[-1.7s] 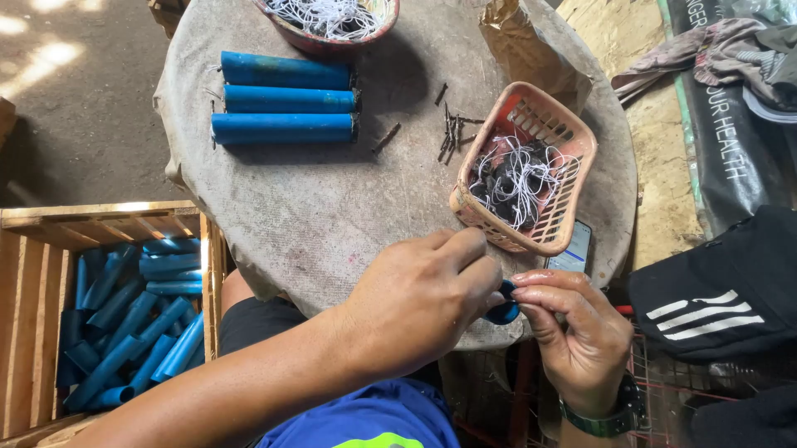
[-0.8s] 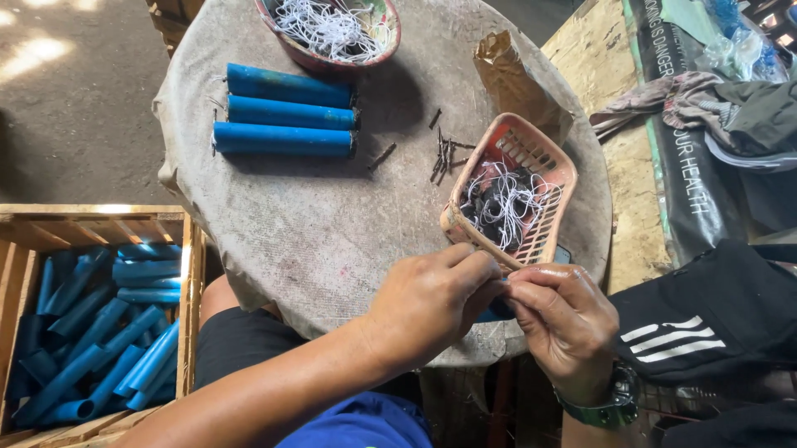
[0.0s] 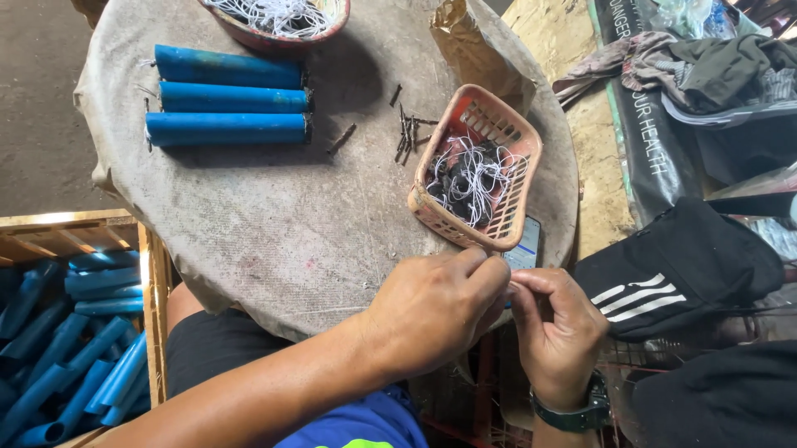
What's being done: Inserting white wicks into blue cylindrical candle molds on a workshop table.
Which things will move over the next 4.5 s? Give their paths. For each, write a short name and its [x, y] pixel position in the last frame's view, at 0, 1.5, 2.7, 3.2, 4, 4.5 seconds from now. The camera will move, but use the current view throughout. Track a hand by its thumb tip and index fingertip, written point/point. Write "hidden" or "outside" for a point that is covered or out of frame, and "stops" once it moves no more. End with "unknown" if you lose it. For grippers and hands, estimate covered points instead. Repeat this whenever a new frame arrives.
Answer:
blue cylindrical candle mold: [508, 300] [495, 319] [509, 345] [507, 341] [499, 336] [499, 335]
white wick string: hidden [494, 271] [498, 290] [494, 283] hidden hidden
left hand: [506, 292]/[485, 291] [494, 289]/[473, 285] [511, 327]/[484, 315] [498, 303]/[476, 306] [504, 293]/[480, 290] [511, 293]/[489, 286]
right hand: [513, 286]/[512, 280] [524, 330]/[507, 320] [522, 334]/[514, 333] [517, 318]/[509, 324] [511, 315]/[504, 314] [517, 312]/[502, 316]

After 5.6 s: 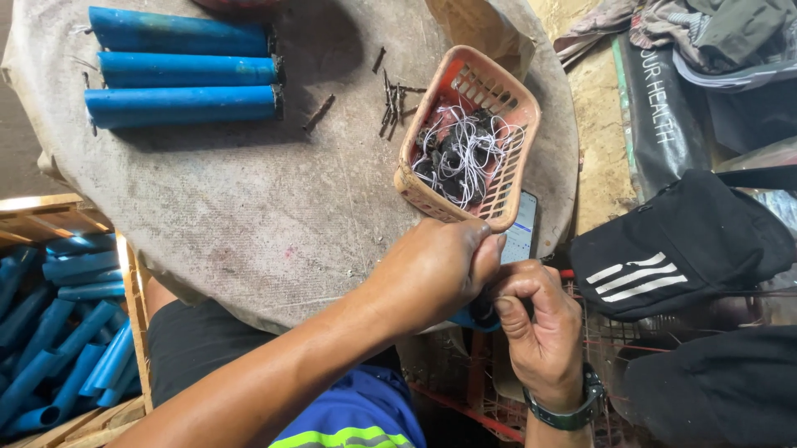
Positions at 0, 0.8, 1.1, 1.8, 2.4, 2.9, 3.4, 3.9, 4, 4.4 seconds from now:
blue cylindrical candle mold: [476, 316] [471, 311] [469, 307] [465, 303] [467, 305] [473, 312] [438, 294] stops
left hand: [494, 244]/[476, 263] [486, 232]/[469, 263] [486, 228]/[469, 259] [488, 230]/[482, 250] [488, 229]/[474, 251] [486, 235]/[484, 246] [487, 236]/[482, 245] [490, 237]/[490, 232] [488, 231]/[486, 238] [487, 233]/[490, 243]
right hand: [503, 297]/[499, 303] [501, 294]/[498, 294] [500, 289]/[499, 290] [494, 283]/[504, 287] [500, 289]/[509, 290] [507, 308]/[513, 300] [508, 281]/[515, 283] [513, 279]/[519, 284] stops

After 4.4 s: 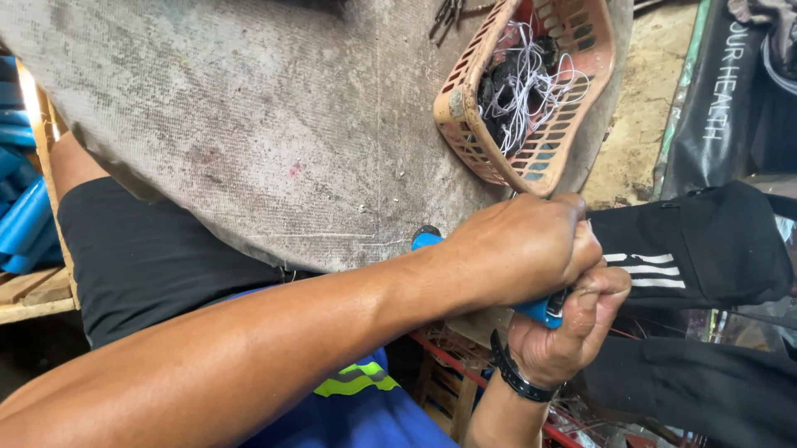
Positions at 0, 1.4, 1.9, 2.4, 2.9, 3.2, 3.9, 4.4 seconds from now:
blue cylindrical candle mold: [493, 279] [494, 294] [493, 287] [491, 286] [489, 286] [489, 287] [567, 287] [510, 287]
white wick string: hidden [585, 330] [587, 326] [591, 320] [593, 316] [591, 315] [582, 283] [573, 256]
left hand: [584, 242]/[563, 242] [591, 268]/[573, 259] [585, 255]/[573, 251] [582, 252]/[570, 252] [575, 251]/[565, 245] [562, 271]/[556, 243] [582, 224]/[574, 207] [537, 220]/[520, 186]
right hand: [588, 295]/[587, 290] [529, 312]/[583, 285] [532, 312]/[590, 280] [535, 309]/[590, 277] [541, 317]/[583, 278] [534, 328]/[567, 282] [549, 280]/[582, 253] [538, 269]/[586, 241]

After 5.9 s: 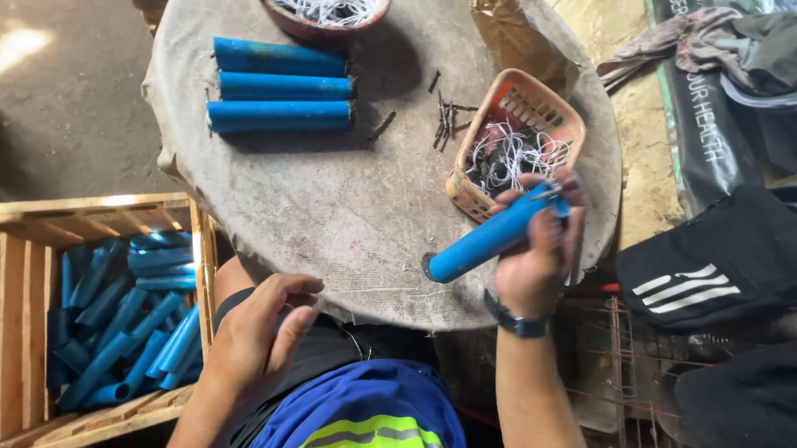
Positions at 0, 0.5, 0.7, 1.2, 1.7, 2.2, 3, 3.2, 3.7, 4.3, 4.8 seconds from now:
blue cylindrical candle mold: [494, 234] [460, 246] [457, 240] [463, 244] [458, 227] [457, 215] [449, 209] [447, 208] [448, 201] [447, 202] [450, 225]
thin dark metal pin: [543, 195] [438, 241] [450, 229] [458, 223] [467, 181] [476, 161] [459, 154] [458, 155] [461, 153] [462, 183] [463, 212]
white wick string: [553, 190] [473, 222] [467, 220] [484, 218] [484, 183] [485, 160] [474, 152] [472, 154] hidden hidden [471, 197]
left hand: [310, 309]/[316, 287] [390, 229]/[391, 204] [460, 182]/[443, 162] [432, 231]/[424, 215] [447, 200]/[446, 145] [474, 203]/[458, 139] [477, 182]/[436, 156] [474, 174]/[432, 155] [475, 164]/[436, 152] [470, 172]/[431, 161] [435, 238]/[421, 238]
right hand: [541, 210]/[555, 176] [447, 255]/[471, 209] [435, 253]/[451, 211] [433, 242]/[458, 217] [424, 241]/[433, 220] [425, 226]/[430, 231] [416, 211]/[425, 223] [415, 209]/[425, 220] [418, 209]/[430, 208] [412, 212]/[436, 201] [414, 243]/[428, 218]

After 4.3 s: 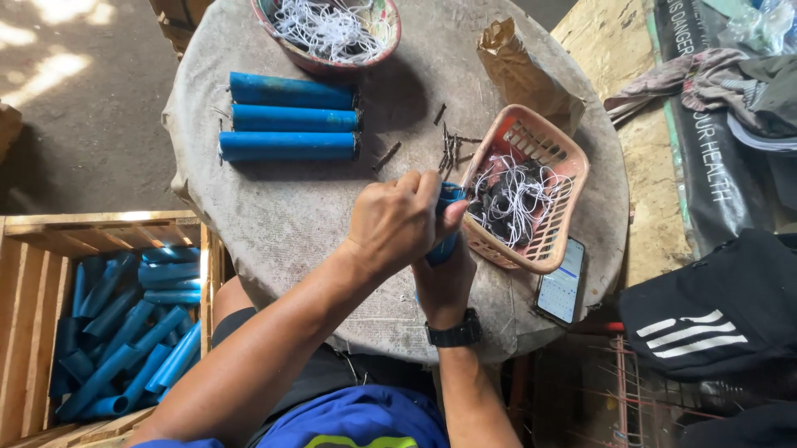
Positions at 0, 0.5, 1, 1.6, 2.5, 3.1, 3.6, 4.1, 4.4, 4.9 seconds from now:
blue cylindrical candle mold: [445, 234] [448, 256] [481, 296] [475, 293] [472, 265] [477, 256] [489, 260] [498, 256] [489, 260] [479, 256]
thin dark metal pin: [457, 218] [456, 247] [476, 300] [478, 305] [468, 286] [467, 275] [481, 276] [493, 260] [477, 266] [470, 266]
white wick string: hidden [469, 229] [501, 282] [499, 282] [471, 236] hidden hidden [479, 216] [472, 222] [461, 230]
left hand: [465, 208]/[429, 195] [427, 272]/[413, 272] [468, 328]/[450, 333] [457, 333]/[441, 326] [463, 239]/[464, 234] [454, 233]/[451, 235] [466, 231]/[463, 243] [474, 205]/[463, 207] [474, 230]/[482, 220] [462, 220]/[456, 221]
right hand: [409, 242]/[434, 232] [412, 273]/[426, 248] [485, 330]/[464, 276] [450, 301]/[465, 268] [471, 323]/[455, 267] [459, 315]/[452, 253] [480, 316]/[459, 249] [491, 292]/[479, 237] [456, 294]/[469, 247] [452, 297]/[458, 268]

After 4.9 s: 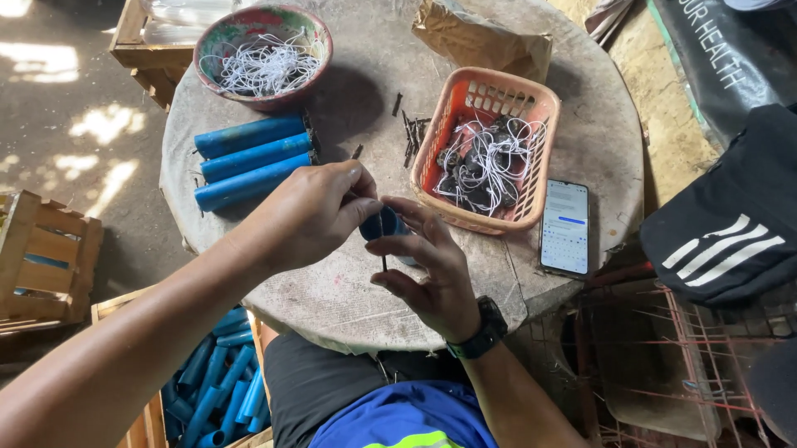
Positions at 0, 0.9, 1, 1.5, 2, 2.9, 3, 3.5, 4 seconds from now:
blue cylindrical candle mold: [389, 231] [395, 230] [397, 229] [425, 228] [383, 253] [346, 323] [353, 313] [356, 307] [367, 301]
thin dark metal pin: [382, 244] [384, 234] [385, 234] [434, 226] [385, 240] hidden hidden hidden hidden
white wick string: [379, 212] [386, 204] [387, 202] [440, 189] [414, 233] [410, 283] [409, 287] [411, 280] [411, 279]
left hand: [374, 202]/[372, 204] [381, 189]/[384, 188] [381, 190]/[384, 189] [388, 212]/[373, 210] [354, 243]/[357, 234] [374, 309]/[381, 287] [374, 306]/[378, 282] [377, 296]/[384, 273] [379, 301]/[383, 273]
right hand: [371, 278]/[371, 249] [371, 262]/[373, 232] [370, 262]/[372, 231] [417, 260]/[427, 221] [379, 261]/[405, 206] [414, 282]/[412, 280] [411, 283]/[415, 284] [415, 271]/[422, 290] [413, 277]/[419, 290]

